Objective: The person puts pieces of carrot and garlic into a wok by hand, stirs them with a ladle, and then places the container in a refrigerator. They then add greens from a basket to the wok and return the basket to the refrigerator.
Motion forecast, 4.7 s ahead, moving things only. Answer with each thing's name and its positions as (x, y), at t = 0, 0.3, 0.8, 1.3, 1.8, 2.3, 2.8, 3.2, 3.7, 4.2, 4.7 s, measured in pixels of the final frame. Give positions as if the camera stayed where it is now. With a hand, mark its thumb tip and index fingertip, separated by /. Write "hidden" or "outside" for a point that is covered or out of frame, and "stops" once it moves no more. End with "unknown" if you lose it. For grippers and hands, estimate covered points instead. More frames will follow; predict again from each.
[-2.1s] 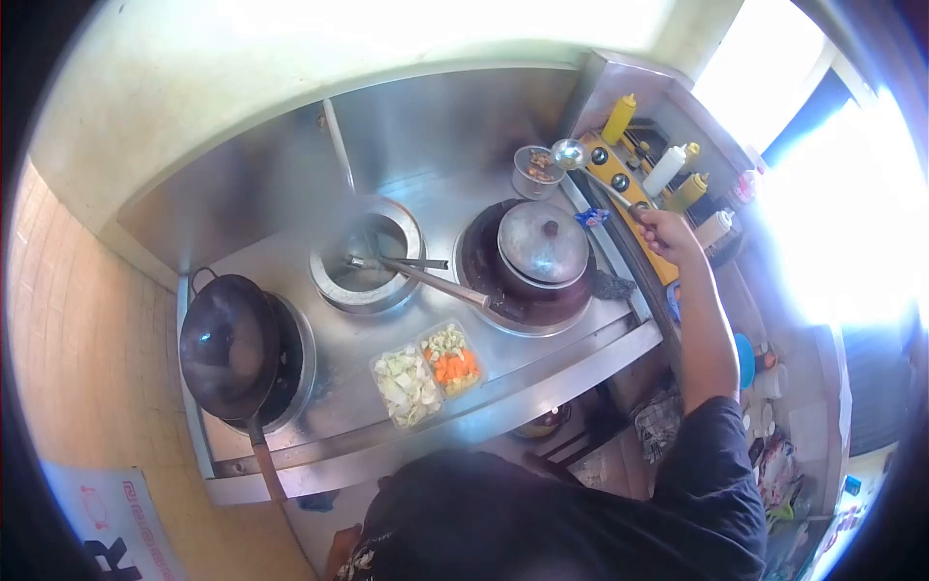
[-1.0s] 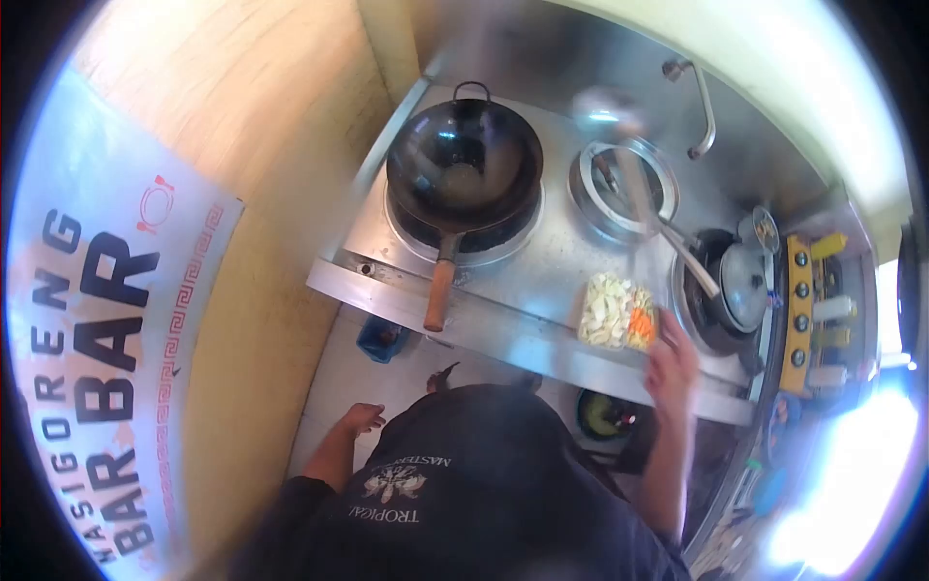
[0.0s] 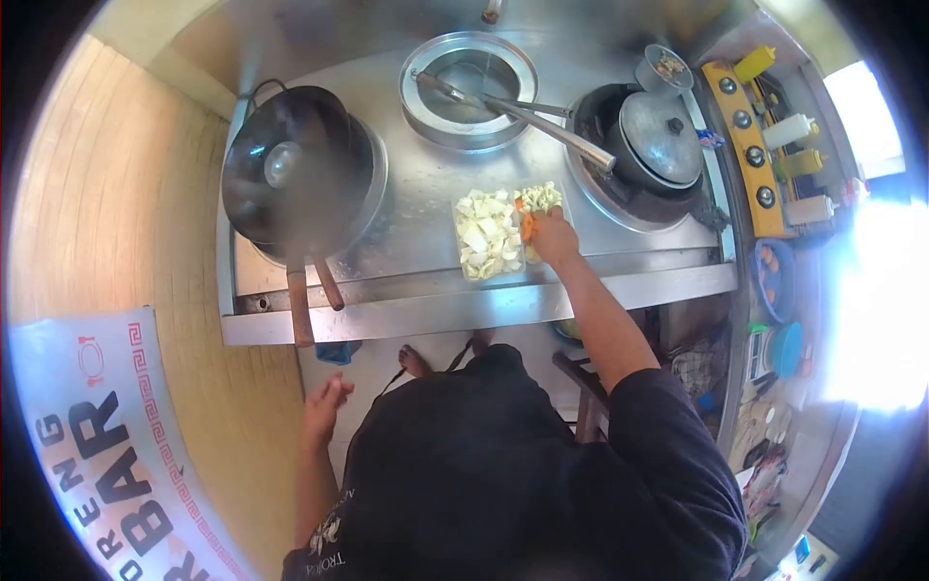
steel ladle with wooden handle: (305, 232) (305, 232) (241, 217) (195, 269) (202, 234) (240, 234) (228, 246) (228, 239) (205, 253) (202, 270) (198, 268)
handful of carrot slices: hidden hidden (531, 168) (297, 165) stops
handful of carrot slices: hidden hidden hidden hidden hidden hidden hidden (564, 210) (426, 163) (262, 144) (281, 137)
left hand: (335, 378)/(341, 373) (322, 289)/(342, 284) (260, 289)/(271, 284) (223, 358)/(234, 347) (235, 340)/(243, 329) (248, 332)/(259, 319) (247, 341)/(257, 329) (244, 335)/(257, 323) (223, 337)/(231, 323) (226, 351)/(236, 341) (221, 352)/(232, 340)
right hand: (533, 231)/(535, 215) (544, 217)/(546, 211) (502, 162)/(499, 169) (270, 132)/(277, 129) (500, 173)/(503, 176) (533, 222)/(536, 211) (548, 216)/(545, 209) (559, 210)/(558, 204) (420, 158)/(425, 151) (260, 144)/(254, 136) (277, 132)/(285, 124)

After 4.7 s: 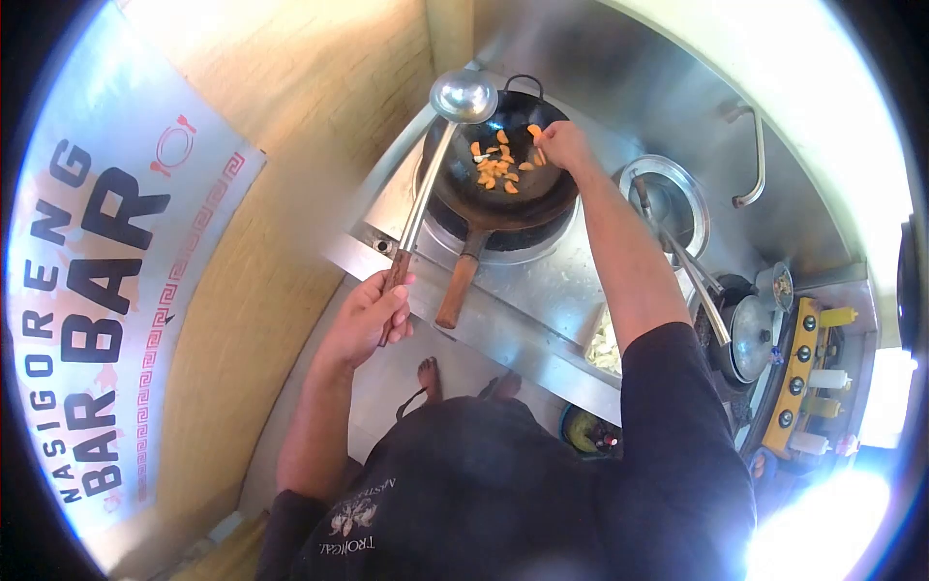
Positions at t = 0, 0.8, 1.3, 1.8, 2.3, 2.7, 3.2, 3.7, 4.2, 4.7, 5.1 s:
steel ladle with wooden handle: (425, 189) (432, 195) (493, 196) (515, 213) (503, 214) (493, 214) (464, 199) (419, 203) (408, 197) (412, 198) (415, 199)
handful of garlic pieces: hidden hidden hidden hidden hidden (660, 325) (683, 297) (560, 140) (558, 139) (513, 181) (513, 181)
left hand: (404, 285)/(411, 280) (407, 289)/(415, 282) (448, 275)/(461, 274) (475, 299)/(482, 294) unknown
right hand: (539, 137)/(547, 136) (576, 148)/(587, 152) (667, 362)/(668, 359) (665, 333)/(666, 318) (661, 332)/(665, 319) (674, 333)/(676, 322) (689, 301)/(690, 293) (550, 133)/(553, 127) (549, 125)/(553, 121) (546, 130)/(554, 127) (529, 137)/(541, 136)

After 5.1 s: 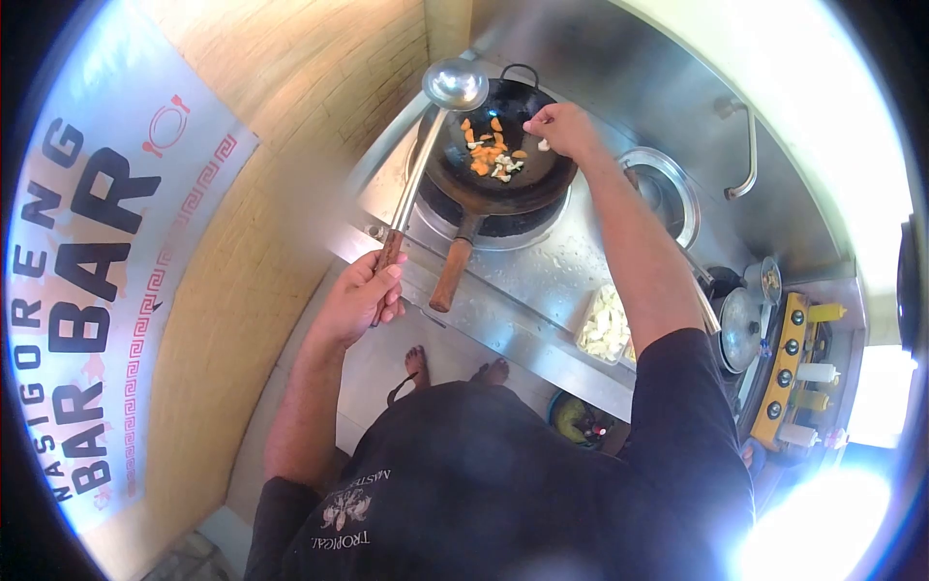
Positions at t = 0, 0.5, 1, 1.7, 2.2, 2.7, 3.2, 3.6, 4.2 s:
steel ladle with wooden handle: (415, 177) (433, 179) (448, 180) (510, 190) (482, 182) (477, 179) (478, 179) (476, 174) (404, 160)
handful of mixed garlic and carrot pieces: hidden hidden hidden hidden hidden hidden (662, 350) (682, 328) (544, 131)
left hand: (398, 264)/(404, 258) (410, 266)/(415, 260) (414, 274)/(422, 268) (461, 267)/(468, 265) (440, 264)/(449, 261) (444, 263)/(452, 261) (438, 255)/(447, 253) (434, 251)/(442, 249) (389, 241)/(393, 238)
right hand: (528, 123)/(539, 122) (567, 131)/(564, 127) (548, 208)/(545, 206) (642, 353)/(644, 353) (638, 348)/(644, 342) (635, 350)/(641, 340) (660, 348)/(660, 350) (678, 322)/(676, 313) (540, 127)/(539, 126)

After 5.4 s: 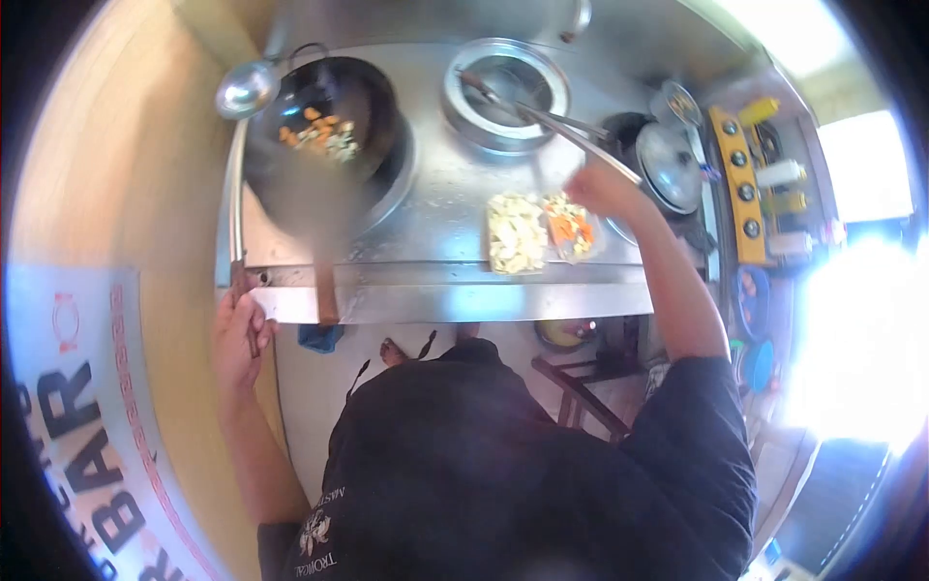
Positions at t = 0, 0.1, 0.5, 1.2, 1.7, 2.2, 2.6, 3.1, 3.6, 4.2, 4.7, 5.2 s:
steel ladle with wooden handle: (235, 189) (248, 181) (285, 164) (260, 175) (219, 220) (226, 223) (252, 187) (292, 178) (284, 187) (265, 190) (224, 203) (228, 194)
left hand: (248, 293)/(256, 281) (254, 283)/(262, 272) (280, 268)/(289, 258) (261, 276)/(271, 266) (239, 305)/(249, 298) (247, 313)/(253, 301) (260, 293)/(272, 280) (290, 282)/(300, 271) (287, 290)/(296, 279) (271, 284)/(284, 275) (237, 292)/(248, 287) (236, 282)/(245, 282)
right hand: (574, 197)/(574, 192) (604, 234)/(603, 229) (582, 249)/(587, 246) (587, 246)/(590, 239) (338, 113)/(333, 112) (334, 79)/(321, 75) (609, 226)/(606, 217) (598, 239)/(595, 230) (587, 242)/(586, 241) (509, 236)/(514, 213) (505, 222)/(512, 209) (532, 195)/(542, 191)

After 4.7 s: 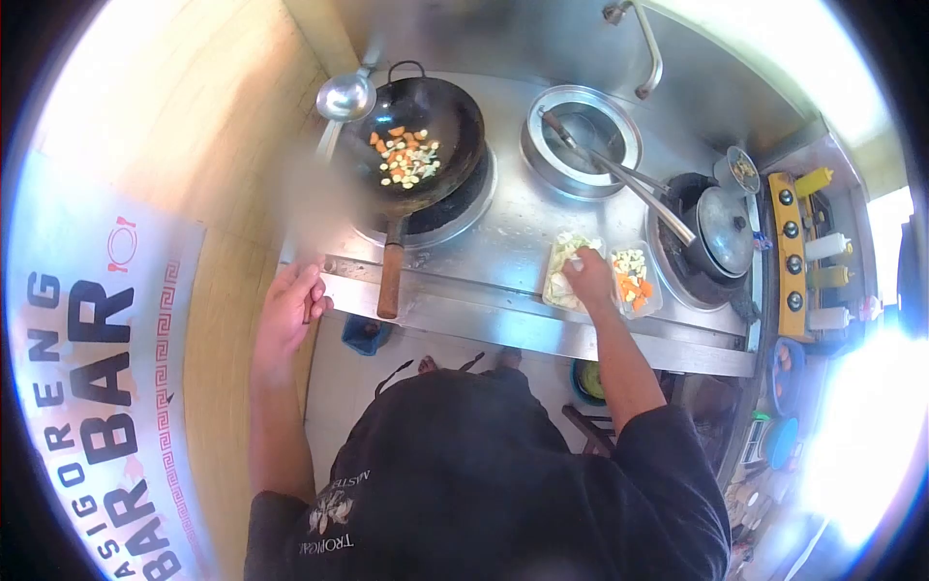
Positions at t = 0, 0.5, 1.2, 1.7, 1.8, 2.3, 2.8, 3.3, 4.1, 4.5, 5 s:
steel ladle with wooden handle: (319, 182) (324, 175) (328, 184) (334, 189) (336, 188) (361, 199) (390, 193) (376, 206) (421, 227) (437, 195) (440, 155)
clear container of carrot and garlic: (634, 280) (634, 280) (634, 280) (634, 280) (634, 280) (634, 280) (637, 281) (641, 280) (613, 273) stops
left hand: (312, 261)/(323, 260) (313, 253)/(321, 256) (323, 251)/(332, 251) (327, 263)/(328, 271) (328, 267)/(331, 276) (349, 283)/(362, 275) (371, 273)/(385, 270) (362, 287)/(375, 282) (446, 298)/(458, 301) (413, 337)/(418, 332) (378, 319)/(391, 319)
right hand: (566, 259)/(574, 248) (594, 236)/(604, 234) (574, 263)/(582, 250) (504, 289)/(503, 289) (502, 291)/(502, 292) (577, 259)/(577, 251) (615, 301)/(618, 288) (607, 294)/(604, 291) (444, 273)/(438, 278) (489, 246)/(482, 216) (493, 217)/(481, 184)

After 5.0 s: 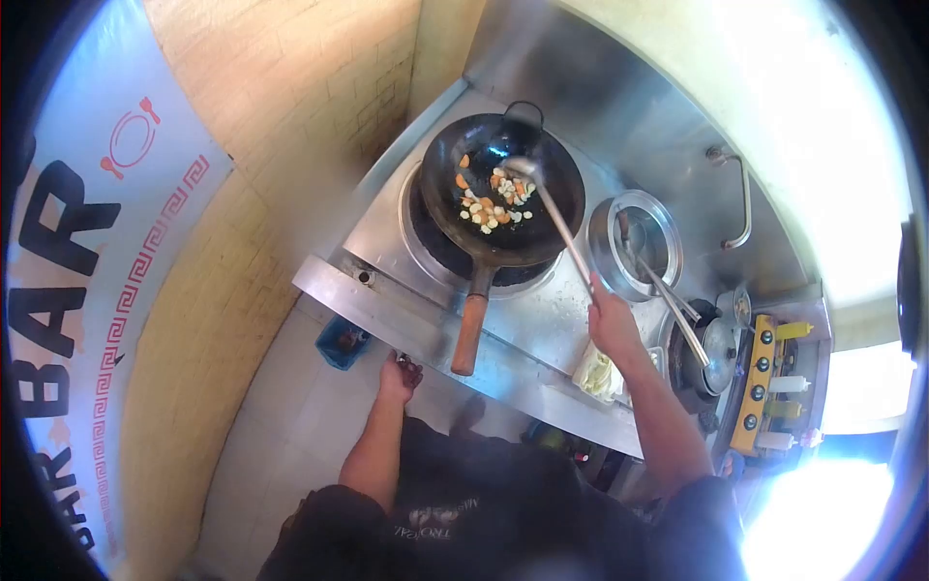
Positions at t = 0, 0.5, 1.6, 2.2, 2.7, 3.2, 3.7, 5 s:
steel ladle with wooden handle: (560, 228) (531, 274) (519, 249) (551, 213) (540, 258) (545, 260) (572, 236) (603, 273)
left hand: (396, 349)/(412, 355) (376, 434)/(383, 441) unknown
right hand: (590, 308)/(589, 273) (573, 353)/(572, 320) (567, 319)/(561, 288) (576, 280)/(573, 252) (581, 332)/(575, 296) (591, 323)/(582, 289) (597, 301)/(596, 273) (674, 333)/(654, 303)

